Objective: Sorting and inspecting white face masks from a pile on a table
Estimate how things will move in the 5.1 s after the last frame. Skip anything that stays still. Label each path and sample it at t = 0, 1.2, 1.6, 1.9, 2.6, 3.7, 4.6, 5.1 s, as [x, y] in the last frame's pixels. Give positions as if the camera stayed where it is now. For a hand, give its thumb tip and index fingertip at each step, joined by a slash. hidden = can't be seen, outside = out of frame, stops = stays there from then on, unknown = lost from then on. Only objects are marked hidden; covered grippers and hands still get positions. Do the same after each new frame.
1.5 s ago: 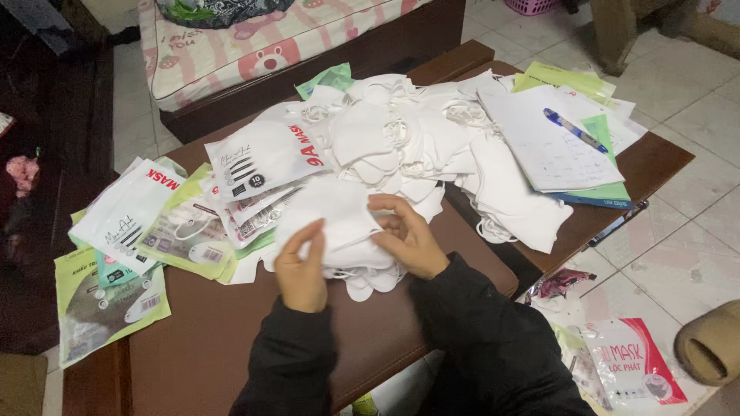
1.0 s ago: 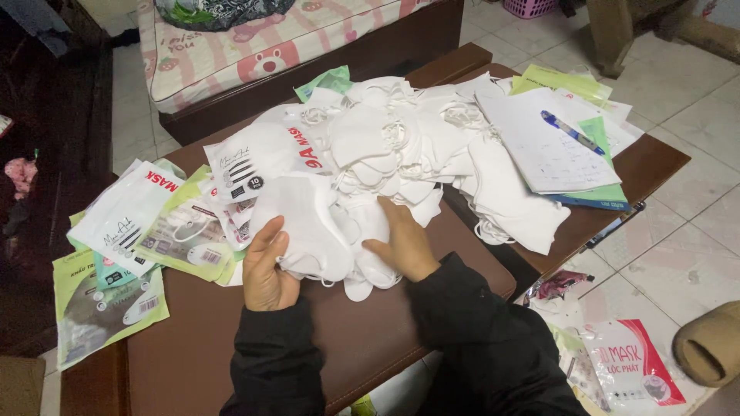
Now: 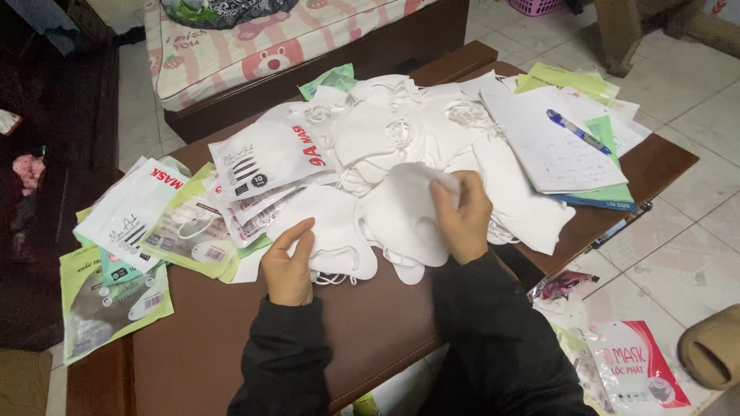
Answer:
stack of white face masks: [324, 237] [348, 247] [348, 245] [347, 248] [335, 246] [354, 261] [346, 252] [345, 252]
white face mask: [407, 211] [354, 235] [354, 234] [353, 236] [339, 236] hidden hidden hidden
white face mask: hidden [402, 224] [400, 229] [402, 234] [400, 237] [357, 251] [351, 246] [347, 244]
white face mask: hidden hidden hidden hidden hidden [409, 233] [407, 230] [410, 202]
left hand: [310, 233]/[306, 220] [328, 241]/[334, 229] [329, 240]/[335, 226] [328, 242]/[334, 227] [318, 240]/[322, 225] [330, 236]/[327, 224] [320, 233]/[319, 223] [315, 233]/[316, 223]
right hand: [439, 185]/[448, 179] [406, 215]/[416, 196] [411, 221]/[415, 211] [411, 217]/[418, 199] [414, 218]/[416, 212] [419, 213]/[427, 202] [424, 210]/[428, 198] [454, 183]/[461, 180]

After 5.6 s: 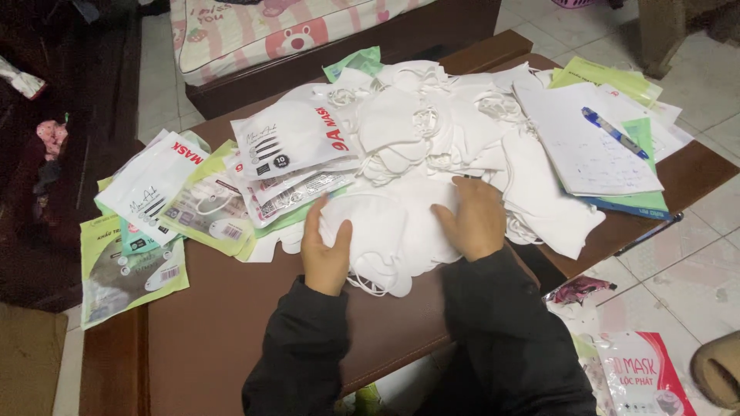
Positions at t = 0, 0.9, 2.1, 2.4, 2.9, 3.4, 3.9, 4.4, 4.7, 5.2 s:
stack of white face masks: [364, 245] [375, 255] [379, 251] [355, 239] [353, 238] [370, 244] [369, 240] [380, 236] [383, 247] [355, 236]
white face mask: [425, 222] [378, 239] hidden hidden hidden hidden hidden hidden hidden hidden
white face mask: hidden hidden [382, 225] [356, 216] [353, 215] hidden hidden hidden hidden hidden
white face mask: hidden hidden hidden [422, 210] [431, 197] [375, 221] [371, 223] [374, 222] hidden hidden
white face mask: hidden hidden hidden hidden hidden hidden [424, 220] [442, 185] [391, 217] [356, 211]
left hand: [345, 222]/[322, 196] [365, 226]/[365, 227] [355, 216]/[354, 214] [328, 209]/[326, 205] [324, 209]/[322, 207] [351, 214]/[346, 209] [346, 214]/[340, 207] [349, 214]/[343, 210] [367, 214]/[360, 209] [323, 211]/[318, 201]
right hand: [438, 205]/[454, 181] [405, 208]/[407, 198] [409, 204]/[412, 198] [438, 194]/[451, 183] [460, 182]/[461, 180] [405, 209]/[408, 208] [421, 205]/[433, 188] [474, 164]/[480, 162] [430, 189]/[435, 186] [413, 218]/[431, 186]

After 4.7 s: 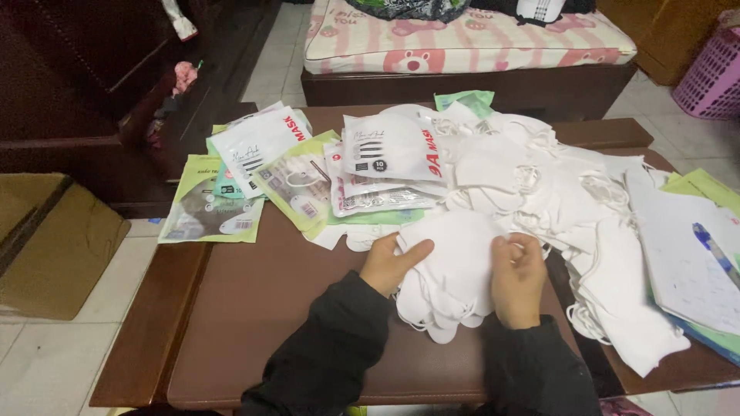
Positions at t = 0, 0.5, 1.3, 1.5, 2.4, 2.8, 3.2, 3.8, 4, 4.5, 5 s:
stack of white face masks: [442, 280] [418, 258] [441, 272] [444, 277] [446, 280] [448, 280] [449, 277] [451, 275] [450, 276] [449, 269] [435, 247]
white face mask: [457, 254] [428, 236] hidden hidden hidden hidden hidden hidden hidden hidden hidden
white face mask: hidden [484, 255] [478, 249] [467, 251] [467, 251] [467, 252] [461, 254] [462, 257] [457, 259] [458, 255] hidden
left hand: [439, 242]/[432, 235] [399, 223]/[395, 213] [429, 234]/[422, 232] [433, 237]/[428, 233] [426, 232]/[433, 236] [427, 228]/[436, 235] [422, 238]/[426, 241] [428, 246]/[427, 246] [420, 240]/[425, 239] [416, 234]/[426, 227] [422, 243]/[426, 224]
right hand: [503, 243]/[509, 241] [474, 263]/[502, 240] [516, 242]/[521, 242] [505, 243]/[505, 245] [505, 244]/[507, 243] [501, 242]/[499, 243] [493, 251]/[509, 241] [472, 259]/[507, 229] [482, 257]/[504, 233] [461, 263]/[487, 236] [502, 235]/[485, 234]

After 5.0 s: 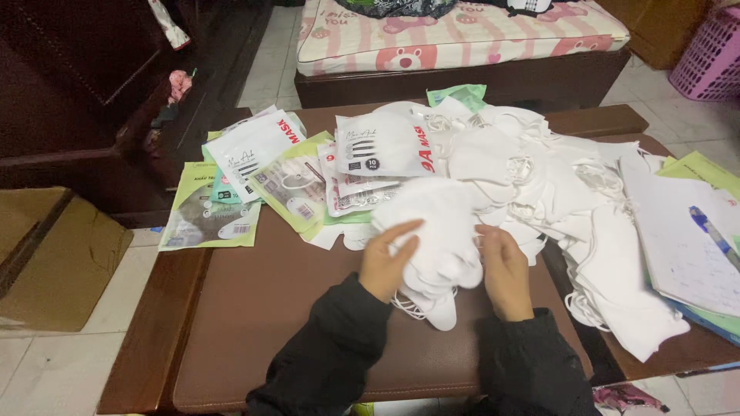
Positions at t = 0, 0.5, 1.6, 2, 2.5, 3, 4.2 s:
stack of white face masks: [430, 243] [412, 238] [428, 264] [438, 275] [437, 277] [440, 276] [434, 272]
white face mask: hidden hidden [480, 254] [463, 260] [464, 265] [464, 259] hidden
left hand: [417, 239]/[420, 220] [393, 227]/[388, 203] [426, 236]/[422, 230] [422, 235]/[431, 236] [415, 233]/[421, 234] [431, 243]/[429, 245] [416, 243]/[426, 234]
right hand: [496, 228]/[480, 228] [426, 269]/[448, 226] [526, 231]/[529, 229] [500, 234]/[500, 234] [495, 235]/[493, 236] [497, 235]/[496, 235] [503, 251]/[519, 244]

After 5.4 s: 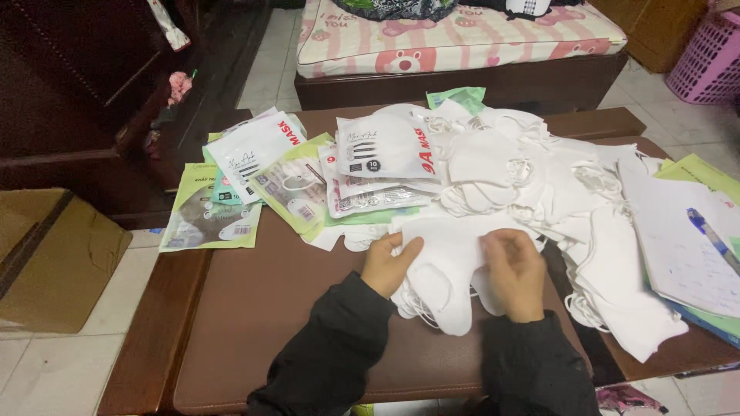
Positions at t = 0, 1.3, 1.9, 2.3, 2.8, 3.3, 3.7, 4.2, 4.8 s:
stack of white face masks: [435, 277] [437, 275] [432, 262] [441, 277] [433, 262] [446, 287] [472, 272] [473, 259] [453, 256]
white face mask: hidden hidden [526, 229] [455, 252] [440, 239] hidden hidden hidden hidden
white face mask: hidden hidden hidden hidden [514, 235] [459, 258] [484, 242] [481, 237] hidden
left hand: [424, 239]/[423, 235] [429, 244]/[423, 235] [409, 236]/[417, 227] [424, 241]/[425, 237] [407, 231]/[408, 231] [441, 251]/[435, 246] [464, 240]/[461, 236] [453, 238]/[446, 234] [412, 224]/[397, 199]
right hand: [490, 238]/[495, 234] [504, 234]/[512, 226] [563, 232]/[569, 230] [494, 237]/[496, 236] [554, 233]/[562, 228] [483, 237]/[491, 231] [526, 239]/[556, 221] [547, 213]/[549, 207] [570, 233]/[600, 226]

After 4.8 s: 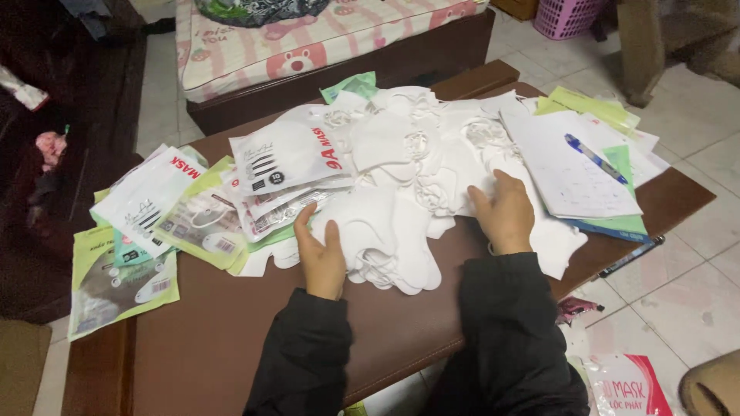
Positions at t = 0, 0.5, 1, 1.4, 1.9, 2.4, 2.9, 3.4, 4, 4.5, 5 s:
stack of white face masks: [379, 243] [388, 245] [388, 242] [389, 242] [390, 247] [392, 245] [393, 249] [387, 245] stops
white face mask: hidden [463, 169] [465, 172] [483, 170] [389, 229] [393, 223] hidden hidden hidden hidden hidden
white face mask: hidden hidden hidden hidden hidden [467, 191] [402, 224] [379, 230] [385, 229] stops
left hand: [331, 225]/[309, 206] [355, 236]/[365, 221] [354, 235]/[361, 220] [354, 233]/[359, 220] [373, 237]/[359, 211] [360, 235]/[363, 219] [359, 223]/[366, 218] [362, 233]/[329, 199] [365, 235]/[367, 223] stops
right hand: [474, 188]/[497, 174] [452, 191]/[488, 167] [484, 177]/[488, 176] [504, 175]/[513, 172] [408, 219]/[416, 202] [479, 206]/[490, 199] [420, 227]/[425, 202] [451, 199]/[483, 179] [452, 197]/[476, 184] [452, 197]/[483, 181] [449, 197]/[475, 181]

